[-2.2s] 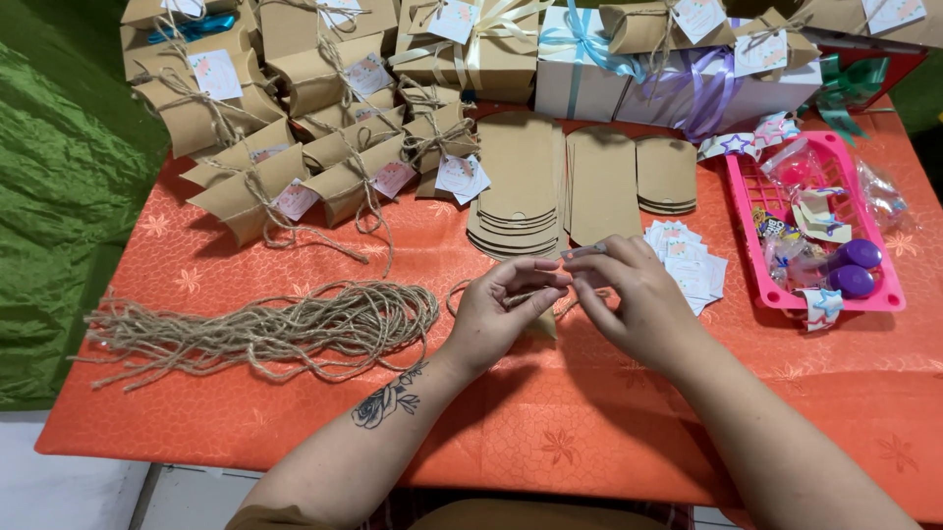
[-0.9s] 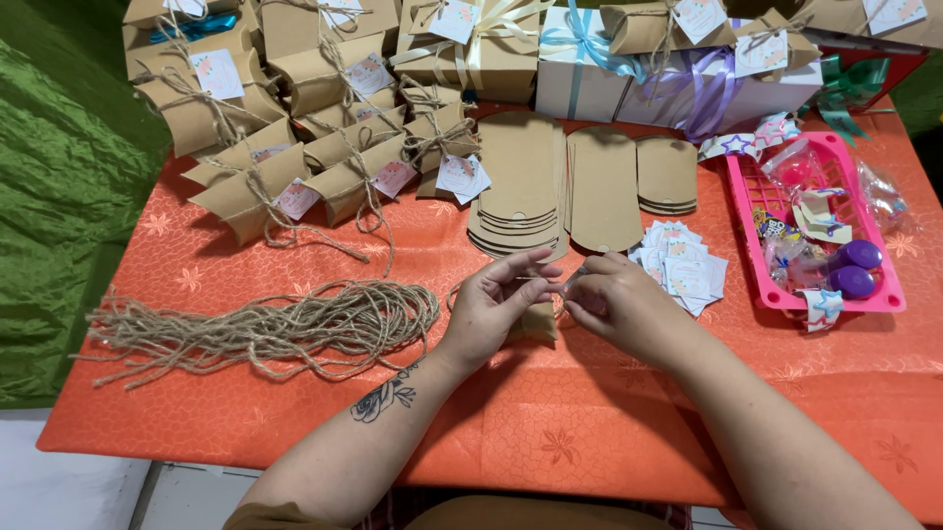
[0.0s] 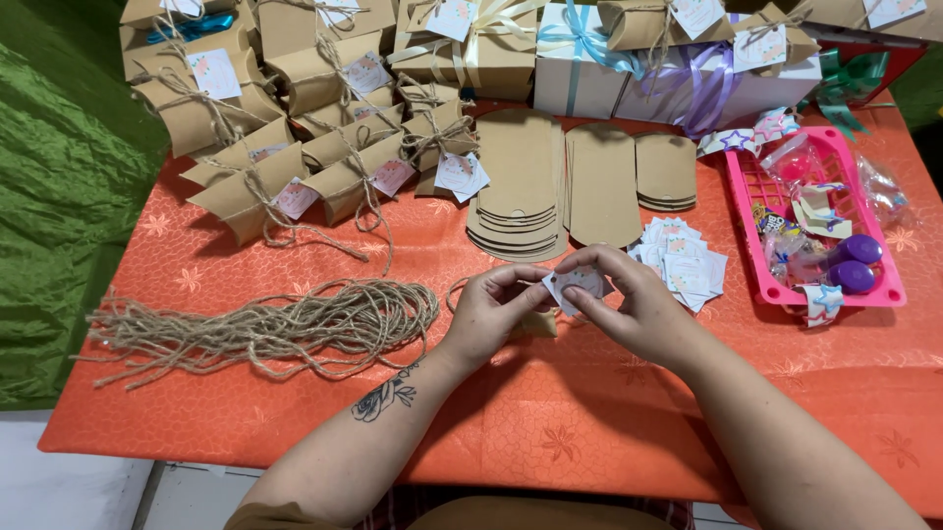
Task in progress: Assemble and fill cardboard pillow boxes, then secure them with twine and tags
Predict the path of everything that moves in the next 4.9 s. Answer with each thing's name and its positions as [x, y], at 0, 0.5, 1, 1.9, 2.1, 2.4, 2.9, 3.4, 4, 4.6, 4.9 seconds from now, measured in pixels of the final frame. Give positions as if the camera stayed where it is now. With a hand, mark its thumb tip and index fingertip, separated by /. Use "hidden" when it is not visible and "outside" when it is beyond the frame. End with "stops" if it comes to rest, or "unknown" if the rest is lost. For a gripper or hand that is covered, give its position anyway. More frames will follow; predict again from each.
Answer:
small kraft pillow box: [533, 318] [533, 318] [533, 318] [539, 315] [535, 315] [518, 299] [518, 299] [518, 299] [513, 288] [524, 294] [524, 294]
piece of jute twine: [547, 305] [549, 304] [556, 293] [597, 277] [604, 273] [592, 274] [579, 275] [570, 276] [512, 280] [529, 283] [537, 281]
white floral gift tag: [573, 286] [573, 293] [581, 280] [572, 286] [566, 295] [575, 299] [567, 304] stops
left hand: [550, 287]/[554, 273] [552, 290]/[549, 279] [551, 293]/[556, 283] [547, 301]/[543, 294] [543, 305]/[539, 299] [506, 280]/[510, 262] [475, 278]/[470, 281] [485, 276]/[482, 260] [489, 267]/[503, 258] [497, 266]/[513, 243] [527, 284]/[528, 272]
right hand: [570, 290]/[557, 269] [566, 287]/[555, 278] [570, 284]/[570, 279] [718, 197]/[717, 199] [766, 188]/[768, 194] [757, 188]/[757, 192] [736, 191]/[734, 197] [683, 207]/[686, 203] [517, 316]/[528, 255] [571, 289]/[557, 253] [563, 278]/[566, 237]

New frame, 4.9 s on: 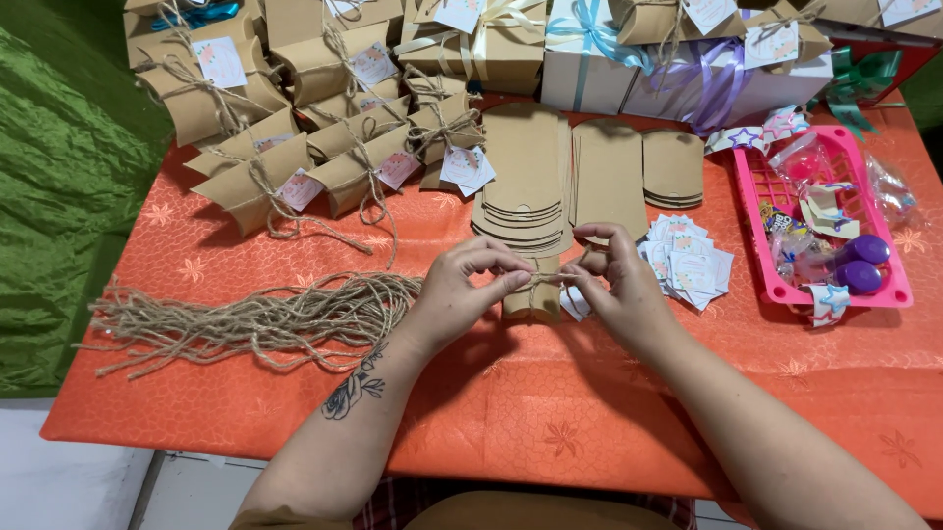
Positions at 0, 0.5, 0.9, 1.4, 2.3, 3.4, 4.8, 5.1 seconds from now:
small kraft pillow box: [530, 293] [530, 293] [530, 293] [530, 293] [530, 287] [528, 291] [547, 293] [550, 303]
piece of jute twine: [542, 277] [549, 288] [525, 267] [532, 279] [539, 280] [538, 267] [548, 282] [552, 293]
white floral gift tag: [575, 302] [575, 302] [575, 302] [575, 302] [574, 284] [560, 268] [569, 272] [573, 288]
left hand: [532, 280]/[533, 267] [543, 292]/[545, 280] [504, 258]/[503, 260] [509, 259]/[509, 259] [529, 309]/[530, 270] [507, 294]/[499, 281] [515, 297]/[508, 293] [513, 290]/[506, 288]
right hand: [569, 274]/[572, 234] [547, 310]/[543, 240] [560, 278]/[541, 264] [564, 283]/[564, 289] [589, 275]/[591, 272] [616, 250]/[609, 269] [588, 281]/[587, 268] [596, 289]/[600, 296]

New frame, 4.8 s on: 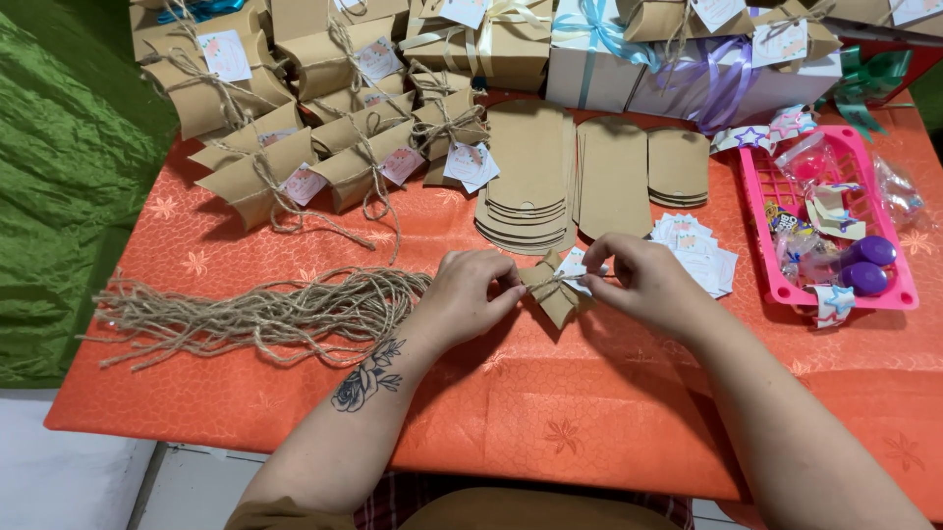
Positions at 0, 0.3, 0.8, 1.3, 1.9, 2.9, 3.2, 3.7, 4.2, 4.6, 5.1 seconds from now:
small kraft pillow box: [553, 290] [555, 301] [553, 303] [557, 309] [561, 309] [556, 311] [555, 311] [557, 312] [554, 309] [553, 304] [548, 303]
piece of jute twine: [553, 280] [557, 290] [559, 291] [561, 299] [560, 298] [570, 291] [569, 291] [571, 290] [554, 291] [546, 292] [548, 299]
left hand: [519, 294]/[512, 289] [518, 287]/[510, 285] [545, 305]/[539, 287] [547, 307]/[540, 299] [554, 301]/[564, 291] [543, 293]/[547, 279] [547, 302]/[552, 284] [551, 302]/[559, 291] [543, 296]/[544, 293] [537, 294]/[544, 291] [528, 290]/[536, 285]
right hand: [593, 279]/[592, 266] [600, 287]/[604, 294] [582, 294]/[585, 308] [562, 278]/[560, 283] [557, 289]/[550, 291] [561, 280]/[554, 285] [563, 277]/[556, 282] [566, 273]/[556, 274] [559, 295]/[558, 281] [552, 302]/[553, 292] [567, 312]/[583, 315]

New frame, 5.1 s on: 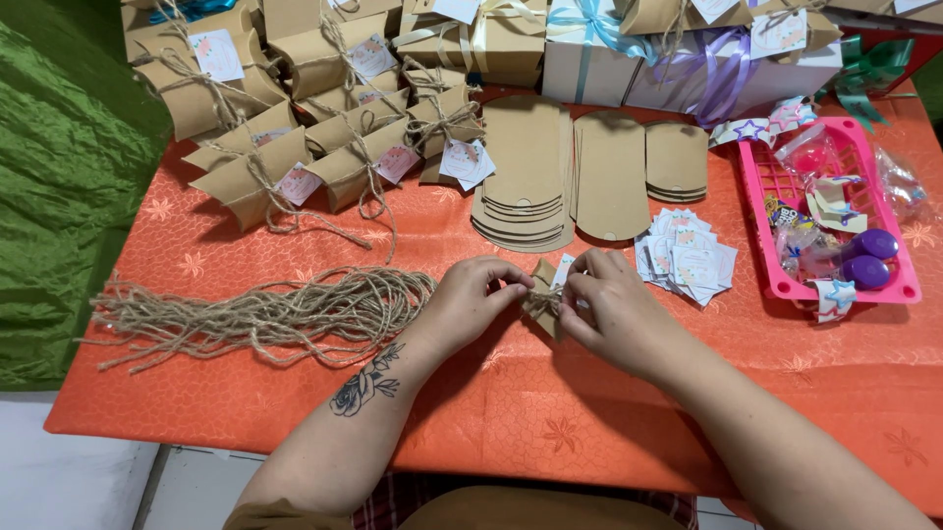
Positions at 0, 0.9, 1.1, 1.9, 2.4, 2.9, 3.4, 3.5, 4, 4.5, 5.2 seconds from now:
small kraft pillow box: [544, 302] [544, 303] [549, 290] [480, 176] [440, 61] [442, 60] [435, 62] stops
piece of jute twine: [544, 297] [534, 297] [530, 287] [472, 173] [437, 54] stops
white floral gift tag: [563, 272] [571, 299] [569, 299] [492, 214] [442, 96] [443, 103] [440, 93] stops
long kraft pillow box: [610, 177] [610, 177] [610, 177] [610, 177] [610, 177] [610, 177] [610, 177] [610, 177] [610, 177] [603, 165] [530, 247]
left hand: [524, 289]/[533, 283] [535, 303]/[508, 295] [539, 305]/[527, 267] [464, 187]/[457, 154] [421, 59]/[421, 41] [426, 62]/[424, 47] [486, 108]/[490, 83] [525, 169]/[531, 144] [552, 253]/[554, 229] [546, 256]/[550, 235] [543, 273]/[531, 202]
right hand: [564, 311]/[580, 313] [573, 293]/[569, 259] [561, 288]/[558, 250] [552, 284]/[549, 262] [556, 281]/[551, 271] [556, 281]/[551, 275] [559, 279]/[553, 268] [559, 275]/[553, 266] [610, 221]/[620, 195] [571, 216]/[611, 175] [540, 324]/[543, 256]

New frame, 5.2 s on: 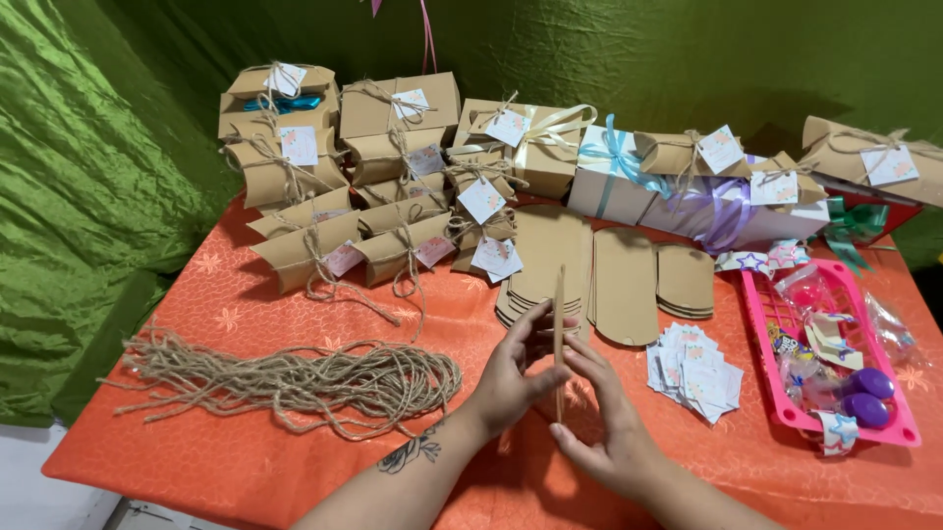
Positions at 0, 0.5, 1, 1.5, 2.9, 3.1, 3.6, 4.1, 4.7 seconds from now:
long kraft pillow box: [560, 347] [554, 335] [552, 337] [583, 320] [574, 365] [577, 366] [565, 358] [588, 380] [583, 381]
left hand: [571, 373]/[559, 303] [565, 372]/[570, 310] [564, 375]/[570, 312] [572, 362]/[514, 277] [585, 393]/[572, 321] [589, 398]/[572, 321] [575, 378]/[565, 317] [599, 422]/[592, 336] [597, 427]/[597, 341]
right hand: [560, 420]/[568, 355] [617, 353]/[622, 345] [603, 365]/[594, 349] [620, 345]/[594, 343] [558, 415]/[561, 372] [559, 416]/[564, 369] [552, 426]/[555, 373] [580, 426]/[623, 374] [578, 427]/[594, 382]

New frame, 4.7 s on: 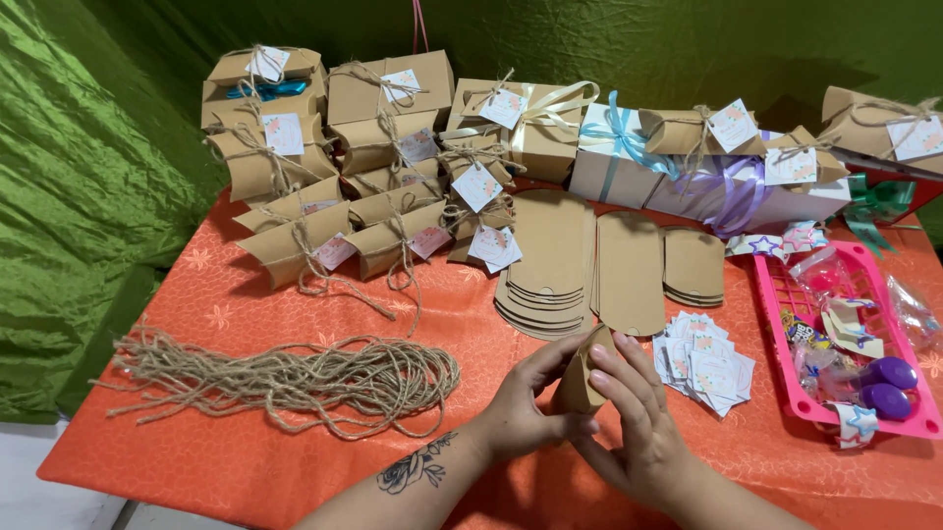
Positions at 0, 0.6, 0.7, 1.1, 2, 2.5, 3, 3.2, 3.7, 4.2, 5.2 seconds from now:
long kraft pillow box: [582, 380] [563, 407] [561, 409] [575, 374] [601, 379] [587, 379] [588, 393] [584, 388] [628, 383] [611, 399] [600, 373]
left hand: [596, 428]/[598, 335] [558, 382]/[616, 383] [559, 377]/[612, 385] [593, 408]/[592, 347] [566, 350]/[598, 344] [568, 354]/[607, 350] [596, 392]/[610, 347] [595, 382]/[602, 346] [621, 465]/[623, 347] [625, 439]/[600, 341] [620, 426]/[593, 327]
right hand: [577, 424]/[594, 380] [611, 398]/[613, 355] [612, 397]/[611, 356] [613, 400]/[600, 381] [666, 351]/[651, 339] [602, 388]/[626, 324] [588, 409]/[627, 342] [576, 412]/[623, 327] [628, 345]/[617, 311] [606, 359]/[584, 352] [775, 278]/[771, 266]

